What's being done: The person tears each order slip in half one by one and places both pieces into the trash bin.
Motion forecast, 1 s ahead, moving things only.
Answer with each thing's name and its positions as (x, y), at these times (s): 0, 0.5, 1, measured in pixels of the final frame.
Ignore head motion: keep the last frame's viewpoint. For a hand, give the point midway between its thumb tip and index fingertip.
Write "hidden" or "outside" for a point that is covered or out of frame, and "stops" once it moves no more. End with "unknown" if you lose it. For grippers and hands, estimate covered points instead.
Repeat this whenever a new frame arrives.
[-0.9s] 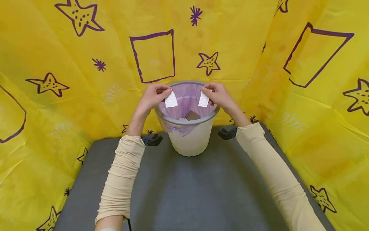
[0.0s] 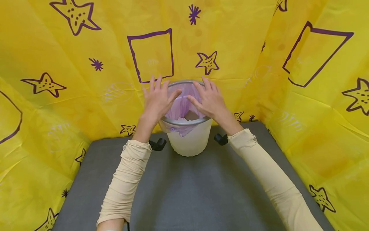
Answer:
left hand: (174, 83) (171, 87) (154, 94)
right hand: (189, 88) (194, 90) (215, 93)

